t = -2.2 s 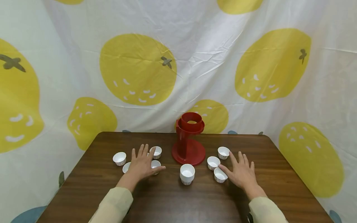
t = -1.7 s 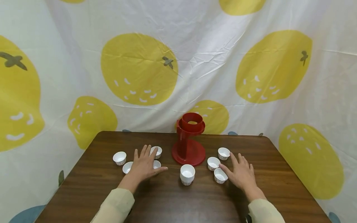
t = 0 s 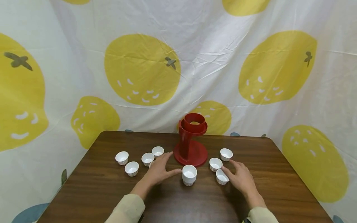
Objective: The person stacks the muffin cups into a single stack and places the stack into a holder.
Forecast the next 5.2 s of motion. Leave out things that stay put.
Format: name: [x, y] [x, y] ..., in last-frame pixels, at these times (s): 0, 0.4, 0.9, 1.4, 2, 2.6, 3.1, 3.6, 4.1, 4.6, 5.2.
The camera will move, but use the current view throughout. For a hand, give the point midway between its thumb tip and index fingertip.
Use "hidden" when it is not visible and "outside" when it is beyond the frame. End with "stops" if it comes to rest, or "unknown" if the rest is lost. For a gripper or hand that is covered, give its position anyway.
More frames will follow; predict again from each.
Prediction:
white paper muffin cup: [222, 177] [222, 177] [222, 177] [222, 177] [222, 176] [223, 177] [223, 174] [219, 170] [213, 166] [204, 164] [195, 164]
left hand: [179, 158] [183, 160] [187, 165] [190, 168] stops
right hand: [225, 160] [225, 164] [225, 168] [223, 171] [223, 172] [222, 172] [223, 170] [219, 166] [213, 163] [204, 161] [195, 162]

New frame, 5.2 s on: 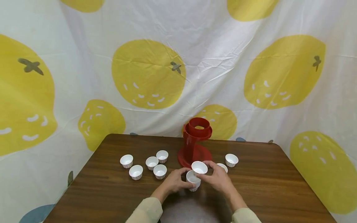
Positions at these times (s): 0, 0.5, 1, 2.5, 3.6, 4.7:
white paper muffin cup: [199, 168] [195, 172] [194, 175] [193, 177] stops
right hand: [199, 166] [196, 169] [195, 171] [209, 165] [225, 166] [220, 165]

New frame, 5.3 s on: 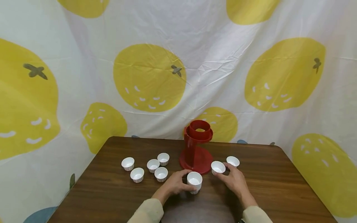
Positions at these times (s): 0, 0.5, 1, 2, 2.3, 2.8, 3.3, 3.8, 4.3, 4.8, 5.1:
white paper muffin cup: [218, 168] [213, 166] [204, 164] [199, 170] [198, 172] [197, 174] [196, 175] [195, 178] stops
right hand: [218, 165] [213, 163] [205, 161] [200, 167] [199, 168] [198, 170] [197, 172] [196, 173] [196, 175] [197, 175] [200, 174]

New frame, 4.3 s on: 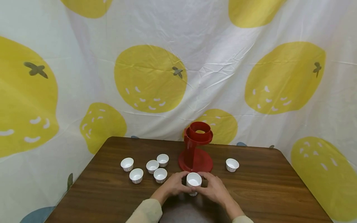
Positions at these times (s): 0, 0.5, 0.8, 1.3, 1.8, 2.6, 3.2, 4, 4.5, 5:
white paper muffin cup: [232, 165] [232, 165] [232, 165] [232, 165] [232, 165] [232, 165] [232, 165] [231, 165] [228, 165] [223, 165]
right hand: [195, 177] [196, 177] [199, 175] [212, 174] [232, 163] [237, 160] [231, 161] [231, 161] [228, 161] [222, 160]

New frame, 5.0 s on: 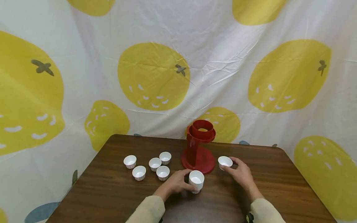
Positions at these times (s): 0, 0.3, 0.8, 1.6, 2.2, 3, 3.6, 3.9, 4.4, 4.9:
white paper muffin cup: [225, 163] [222, 163] [218, 162] [207, 164] [200, 168] [197, 175] [197, 177] stops
left hand: [198, 177] [197, 177] [197, 177] [197, 177] [198, 177] [196, 178] [195, 176] [192, 175] [189, 170] [180, 163]
right hand: [225, 159] [222, 159] [218, 159] [207, 161] [201, 164] [198, 170] [198, 173] stops

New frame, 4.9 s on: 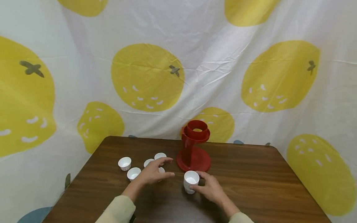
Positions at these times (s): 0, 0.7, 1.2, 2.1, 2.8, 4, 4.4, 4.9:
white paper muffin cup: [124, 164] [124, 164] [124, 164] [124, 164] [125, 163] [123, 161] [124, 158] [132, 154]
left hand: [176, 163] [156, 155] [139, 152] [126, 157] [129, 160] [130, 159] [130, 155] [138, 150]

